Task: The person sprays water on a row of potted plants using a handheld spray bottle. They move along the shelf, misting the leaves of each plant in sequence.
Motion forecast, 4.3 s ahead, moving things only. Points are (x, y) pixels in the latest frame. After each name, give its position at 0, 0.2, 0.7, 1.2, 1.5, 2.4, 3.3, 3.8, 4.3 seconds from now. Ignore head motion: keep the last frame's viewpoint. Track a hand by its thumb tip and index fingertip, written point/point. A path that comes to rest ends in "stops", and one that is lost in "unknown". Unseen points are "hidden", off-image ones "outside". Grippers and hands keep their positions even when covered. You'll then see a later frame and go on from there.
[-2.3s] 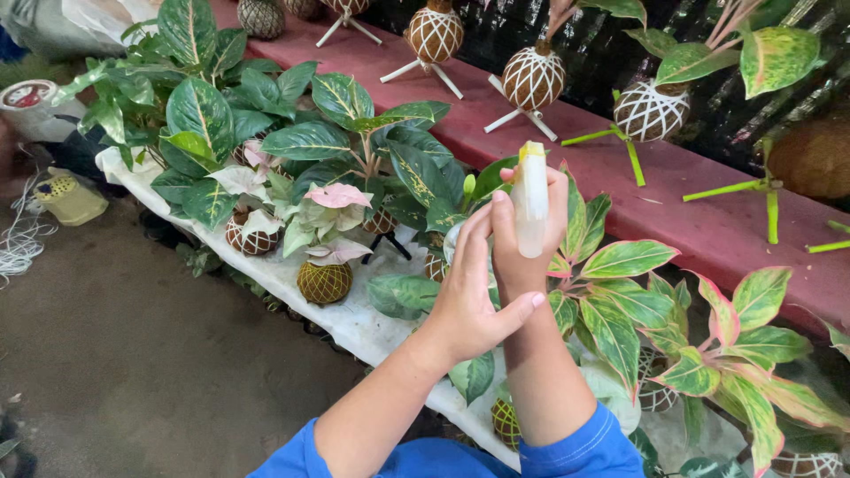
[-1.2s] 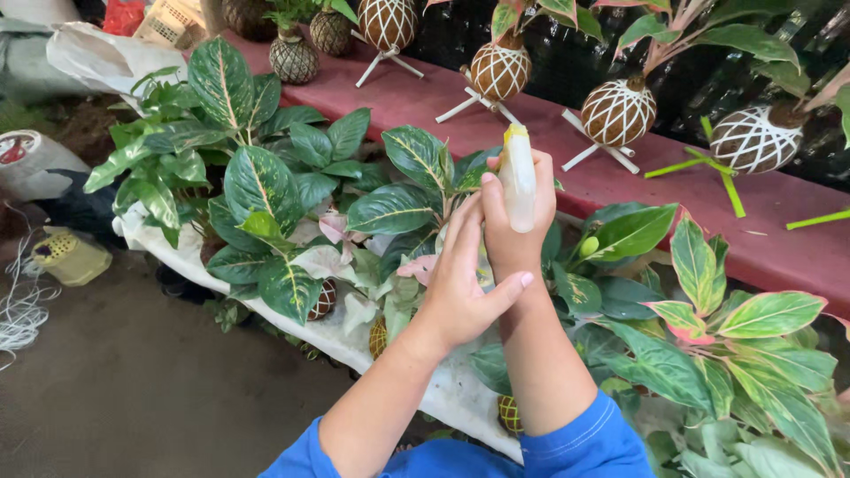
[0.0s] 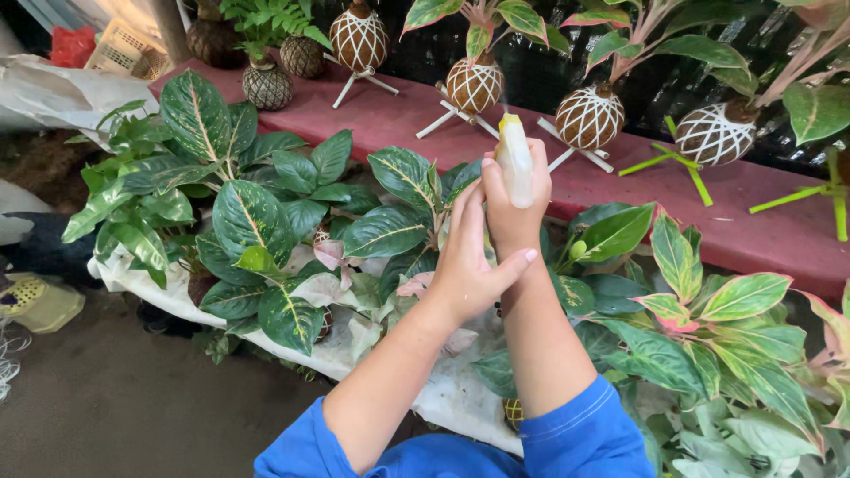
white spray bottle with yellow nozzle: (514, 162) (530, 123) (551, 119) (541, 134) (518, 135) (548, 149) (541, 167) (486, 160) (367, 112)
left hand: (531, 256)/(483, 172) (550, 215)/(500, 138) (569, 202)/(525, 133) (564, 215)/(517, 148) (551, 213)/(495, 152) (573, 234)/(520, 160) (566, 251)/(512, 175) (511, 242)/(458, 171) (390, 195)/(333, 125)
right hand: (491, 161)/(505, 148) (505, 125)/(518, 112) (525, 119)/(537, 117) (514, 138)/(527, 123) (493, 138)/(505, 127) (519, 151)/(533, 128) (513, 170)/(524, 154) (463, 162)/(474, 146) (353, 116)/(365, 103)

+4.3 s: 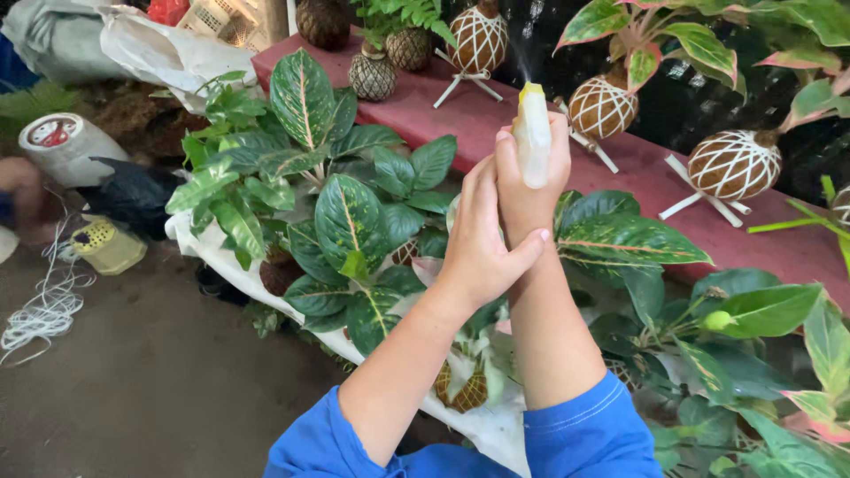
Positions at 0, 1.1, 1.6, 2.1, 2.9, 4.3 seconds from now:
white spray bottle with yellow nozzle: (533, 135) (455, 96) (456, 78) (490, 103) (451, 95) (539, 118)
left hand: (543, 235)/(498, 147) (457, 190)/(415, 99) (452, 181)/(412, 78) (456, 205)/(441, 96) (444, 189)/(404, 91) (551, 213)/(504, 126)
right hand: (505, 134)/(523, 122) (436, 99)/(451, 81) (439, 78)/(456, 62) (474, 98)/(495, 87) (435, 90)/(450, 84) (508, 118)/(527, 102)

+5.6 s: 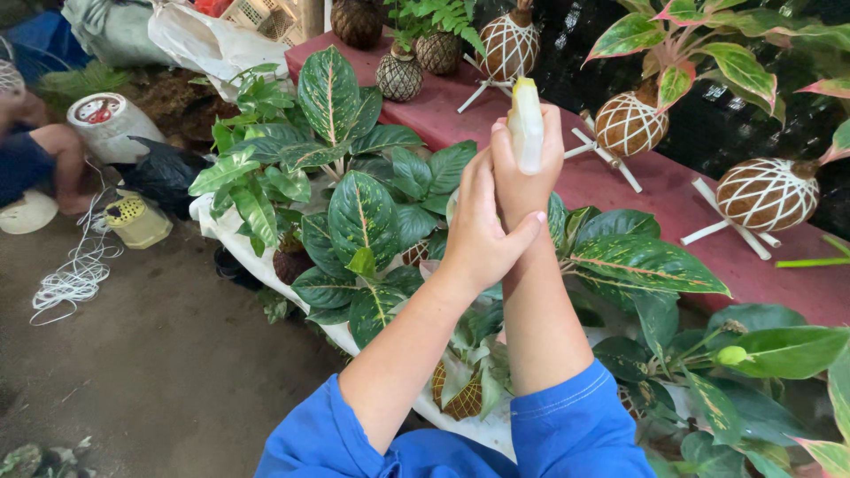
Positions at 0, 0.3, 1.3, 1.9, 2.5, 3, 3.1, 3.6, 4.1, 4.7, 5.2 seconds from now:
white spray bottle with yellow nozzle: (526, 126) (540, 124) (479, 165) (459, 169) (455, 169) (462, 159) (463, 158) (467, 133) (434, 116) (421, 117) (408, 111)
left hand: (539, 218)/(495, 139) (548, 219)/(504, 131) (501, 246)/(449, 173) (475, 246)/(431, 178) (473, 243)/(429, 177) (477, 237)/(435, 167) (478, 234)/(436, 164) (469, 213)/(436, 141) (426, 193)/(402, 117) (412, 190)/(391, 119) (419, 182)/(380, 117)
right hand: (501, 125)/(517, 113) (514, 122)/(533, 107) (456, 165)/(473, 148) (438, 169)/(450, 158) (436, 169)/(448, 161) (443, 158)/(455, 149) (442, 156)/(456, 144) (448, 131)/(462, 124) (422, 114)/(434, 108) (408, 114)/(422, 105) (393, 115)/(405, 102)

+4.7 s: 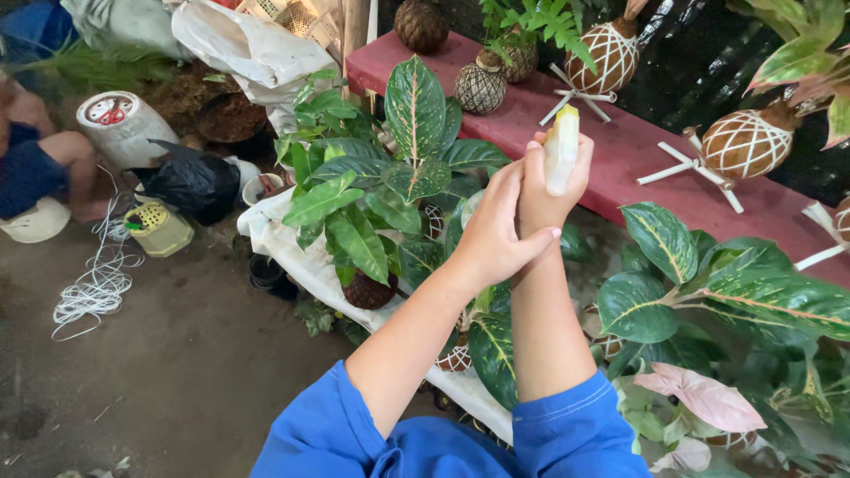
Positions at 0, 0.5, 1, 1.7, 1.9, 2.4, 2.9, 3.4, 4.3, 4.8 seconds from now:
white spray bottle with yellow nozzle: (562, 151) (547, 145) (529, 63) (435, 27) (434, 41) (446, 30) (474, 27) (463, 28) (490, 87) (524, 72)
left hand: (555, 236)/(532, 156) (562, 226)/(520, 154) (538, 159)/(498, 77) (445, 118)/(404, 39) (446, 125)/(406, 53) (454, 116)/(412, 37) (465, 118)/(436, 30) (462, 119)/(429, 32) (508, 167)/(462, 99) (543, 163)/(494, 86)
right hand: (536, 145)/(554, 135) (520, 147)/(536, 132) (500, 65)/(519, 50) (421, 30)/(437, 23) (421, 44)/(436, 39) (432, 34)/(446, 25) (458, 28)/(474, 22) (450, 28)/(466, 22) (469, 92)/(485, 82) (497, 75)/(515, 62)

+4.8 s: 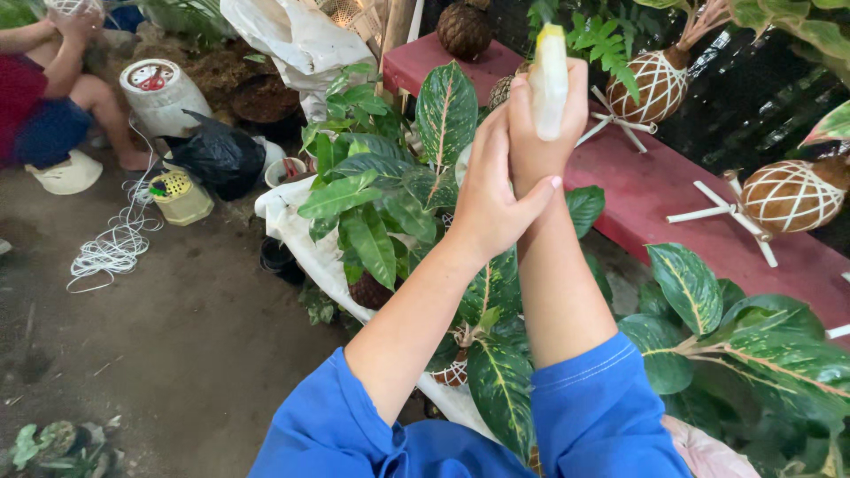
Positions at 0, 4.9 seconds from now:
white spray bottle with yellow nozzle: (549, 82) outside
left hand: (554, 182)/(514, 93) outside

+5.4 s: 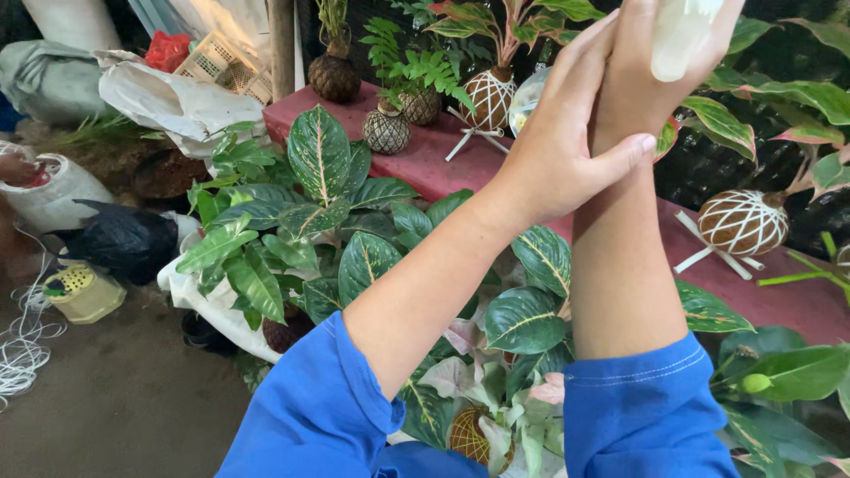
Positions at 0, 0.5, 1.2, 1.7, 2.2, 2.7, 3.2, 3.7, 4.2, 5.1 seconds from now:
white spray bottle with yellow nozzle: (681, 32) (720, 52) (727, 123) (765, 203) outside outside outside outside outside outside
left hand: (642, 135)/(620, 15) (664, 188)/(646, 53) (664, 256)/(650, 108) (675, 325)/(672, 169) (757, 344)/(762, 170) outside outside outside outside outside

